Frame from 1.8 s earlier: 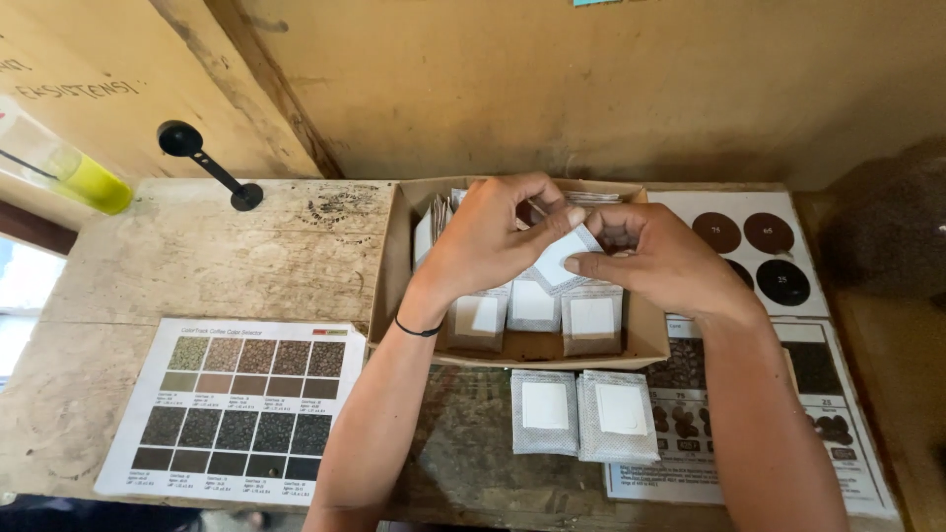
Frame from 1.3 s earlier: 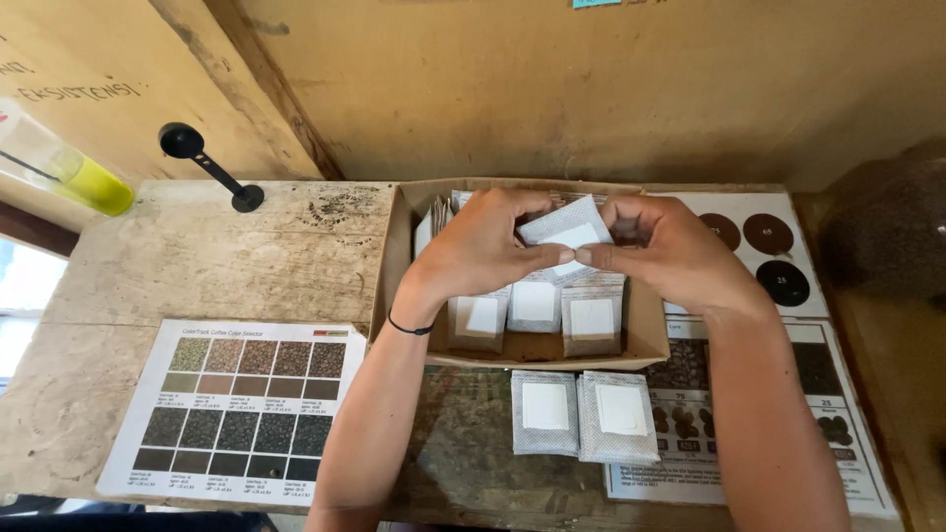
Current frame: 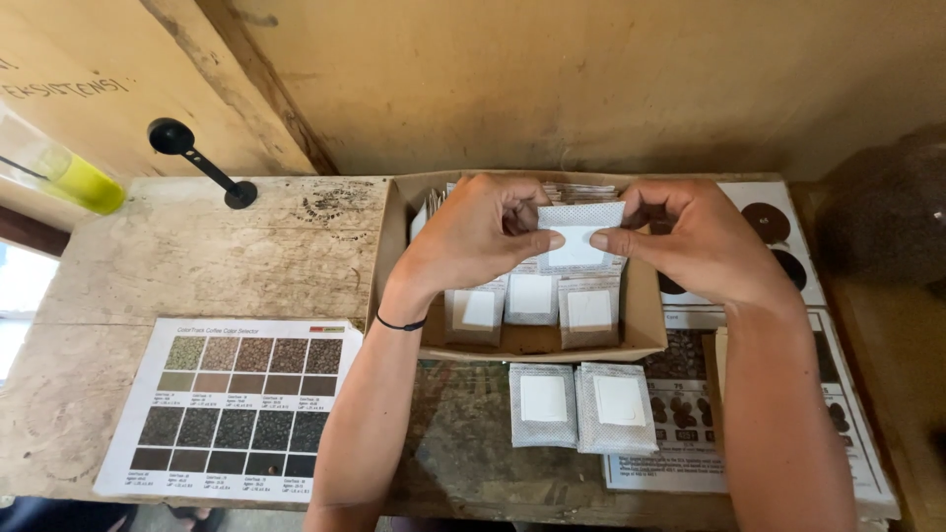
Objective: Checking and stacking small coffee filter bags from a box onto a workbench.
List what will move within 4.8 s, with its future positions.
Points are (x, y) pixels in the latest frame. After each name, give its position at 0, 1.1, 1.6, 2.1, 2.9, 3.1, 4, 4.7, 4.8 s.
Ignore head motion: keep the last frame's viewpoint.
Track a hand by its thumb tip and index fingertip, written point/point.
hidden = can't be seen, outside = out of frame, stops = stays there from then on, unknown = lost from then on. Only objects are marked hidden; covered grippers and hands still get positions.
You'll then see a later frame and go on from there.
white coffee filter bag: (579, 241) (562, 418) (544, 406) stops
left hand: (564, 241)/(521, 241) (531, 437)/(538, 434) (515, 429)/(523, 421) (526, 440)/(527, 420) (562, 444)/(555, 427) (563, 446)/(556, 428) (431, 205)/(447, 217) (406, 222)/(414, 227) (408, 224)/(413, 233)
right hand: (590, 237)/(621, 249) (593, 452)/(592, 440) (558, 461)/(564, 430) (563, 454)/(561, 430) (608, 443)/(604, 414) (610, 442)/(609, 415) (638, 344)/(641, 332) (540, 201)/(537, 186) (533, 197)/(529, 184)

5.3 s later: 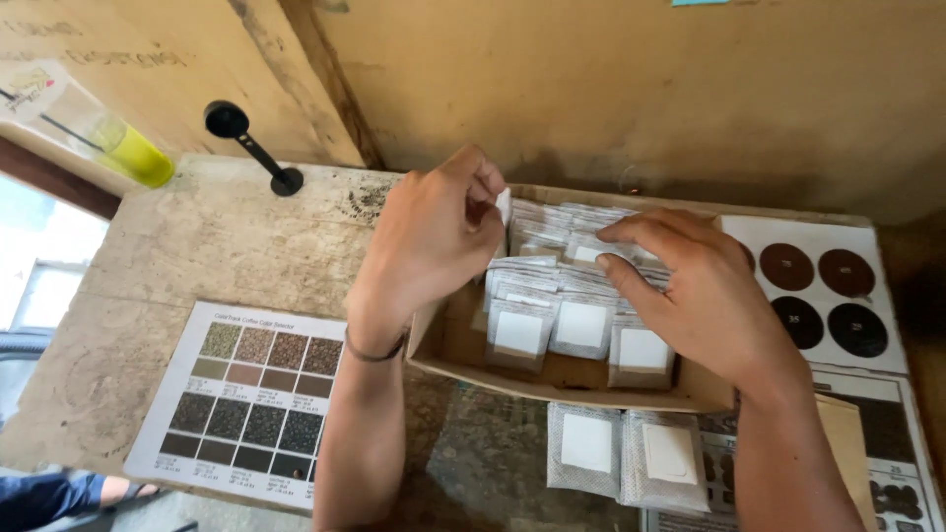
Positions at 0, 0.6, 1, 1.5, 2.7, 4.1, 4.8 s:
white coffee filter bag: (498, 222) (664, 247) (672, 302) (665, 297) (669, 297) (661, 287) (651, 276)
left hand: (481, 215)/(495, 199) (616, 239)/(610, 217) (685, 278)/(670, 260) (683, 264)/(676, 262) (674, 255)/(648, 280) (645, 270)/(639, 226) (634, 249)/(628, 241)
right hand: (610, 261)/(604, 242) (701, 251)/(702, 215) (692, 278)/(696, 263) (691, 276)/(691, 262) (691, 263)/(684, 254) (709, 269)/(684, 243) (696, 298)/(667, 276)

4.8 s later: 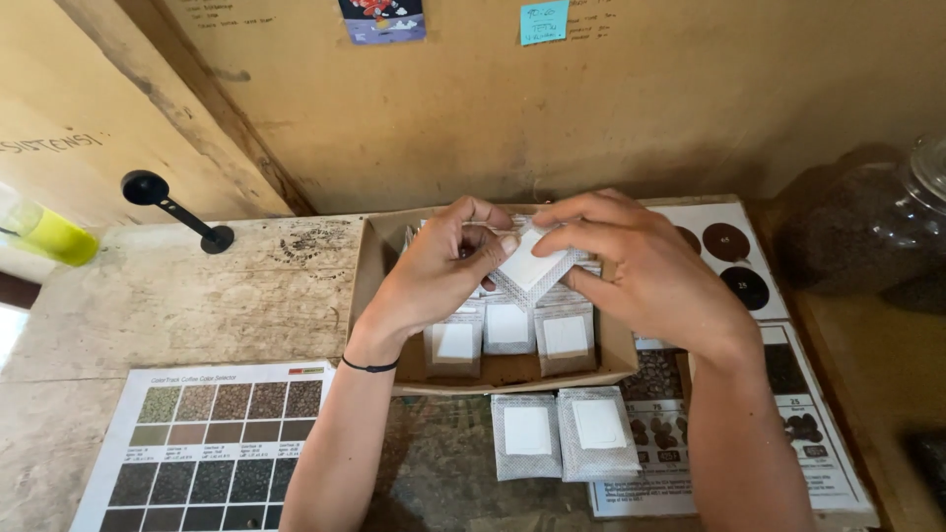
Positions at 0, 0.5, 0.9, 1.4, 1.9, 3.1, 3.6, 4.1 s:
white coffee filter bag: (532, 262) (554, 260) (545, 268) (540, 269) (538, 265) (532, 249) (536, 235) (540, 236)
left hand: (513, 241)/(511, 236) (540, 268)/(541, 239) (526, 261)/(501, 272) (523, 263)/(494, 271) (523, 261)/(507, 259) (540, 288)/(539, 262) (547, 268)/(544, 233) (535, 252)/(531, 237)
right hand: (571, 273)/(543, 258) (563, 256)/(556, 245) (570, 265)/(564, 249) (585, 234)/(571, 235) (570, 251)/(577, 258) (539, 249)/(534, 215) (542, 258)/(538, 217) (553, 255)/(551, 229)

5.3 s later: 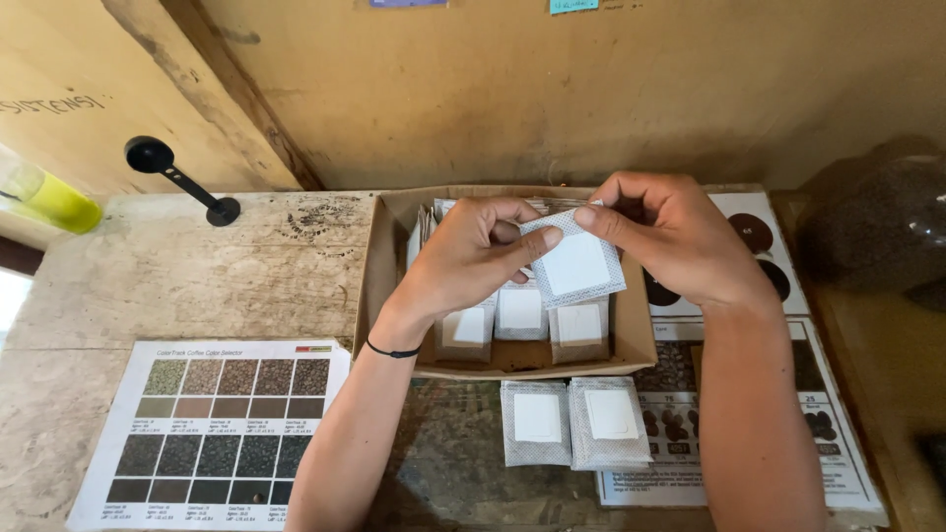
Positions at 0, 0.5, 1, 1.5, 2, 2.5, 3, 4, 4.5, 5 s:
white coffee filter bag: (572, 259) (564, 235) (565, 232) (563, 220) (605, 281) (547, 407) (540, 419) stops
left hand: (561, 235)/(547, 253) (546, 214)/(544, 234) (563, 258)/(556, 220) (551, 235)/(529, 244) (557, 285)/(566, 278) (508, 425)/(531, 434) (503, 437)/(515, 432) (539, 468)/(531, 447) (553, 469)/(548, 455) (563, 474)/(558, 453)
right hand: (574, 209)/(592, 240) (565, 244)/(556, 228) (567, 246)/(553, 222) (582, 238)/(600, 236) (630, 296)/(633, 278) (580, 438)/(569, 436) (563, 463)/(555, 450) (551, 476)/(546, 455) (595, 475)/(596, 427) (587, 477)/(605, 429)

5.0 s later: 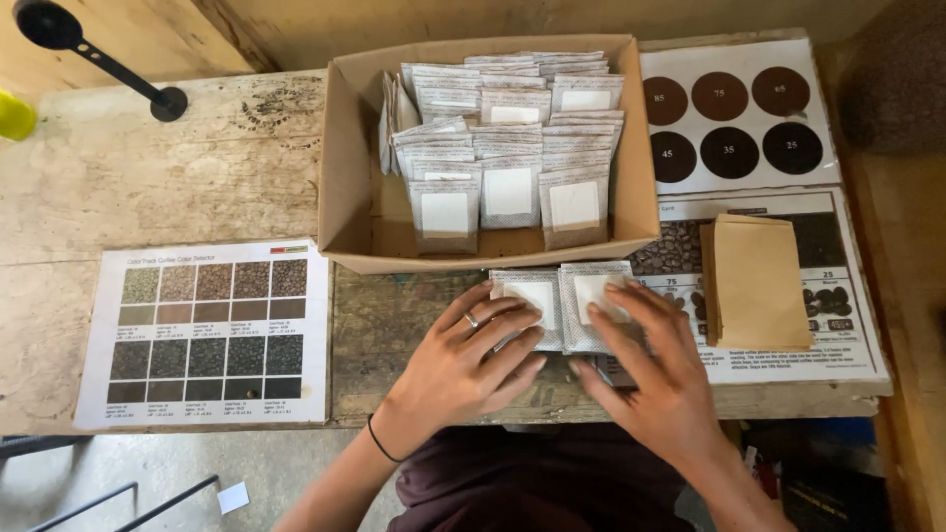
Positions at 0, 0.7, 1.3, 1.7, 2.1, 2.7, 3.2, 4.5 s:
left hand: (545, 356)/(540, 336) (585, 357)/(565, 314) (575, 353)/(566, 313) (562, 345)/(556, 313) (519, 265)/(509, 261) (356, 127)/(358, 120) (368, 131)/(370, 128) (466, 72)/(472, 39)
right hand: (572, 360)/(591, 309) (631, 340)/(644, 280) (605, 335)/(599, 304) (585, 340)/(576, 314) (568, 286)/(577, 294) (401, 87)/(379, 62) (410, 107)/(388, 80) (529, 75)/(529, 44)

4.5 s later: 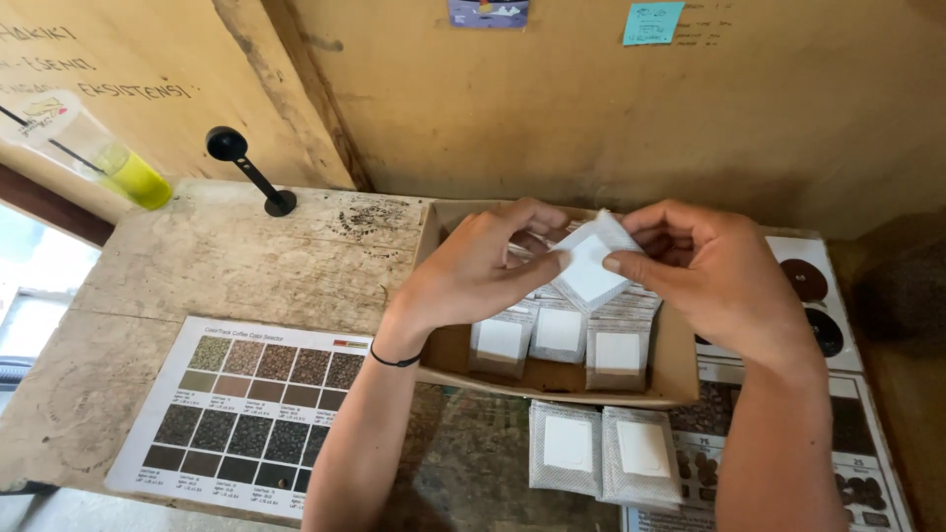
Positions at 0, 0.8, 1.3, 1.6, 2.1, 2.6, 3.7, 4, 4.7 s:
left hand: (564, 258)/(566, 230) (599, 241)/(601, 244) (609, 244)/(610, 250) (607, 237)/(608, 246) (611, 236)/(604, 259) (607, 236)/(602, 255) (590, 263)/(541, 263) (588, 245)/(526, 255) (588, 227)/(554, 258)
right hand: (609, 264)/(610, 240) (613, 254)/(616, 235) (613, 256)/(612, 236) (618, 242)/(615, 230) (619, 243)/(614, 226) (619, 242)/(613, 220) (598, 272)/(598, 247) (618, 241)/(618, 243) (621, 234)/(616, 241)

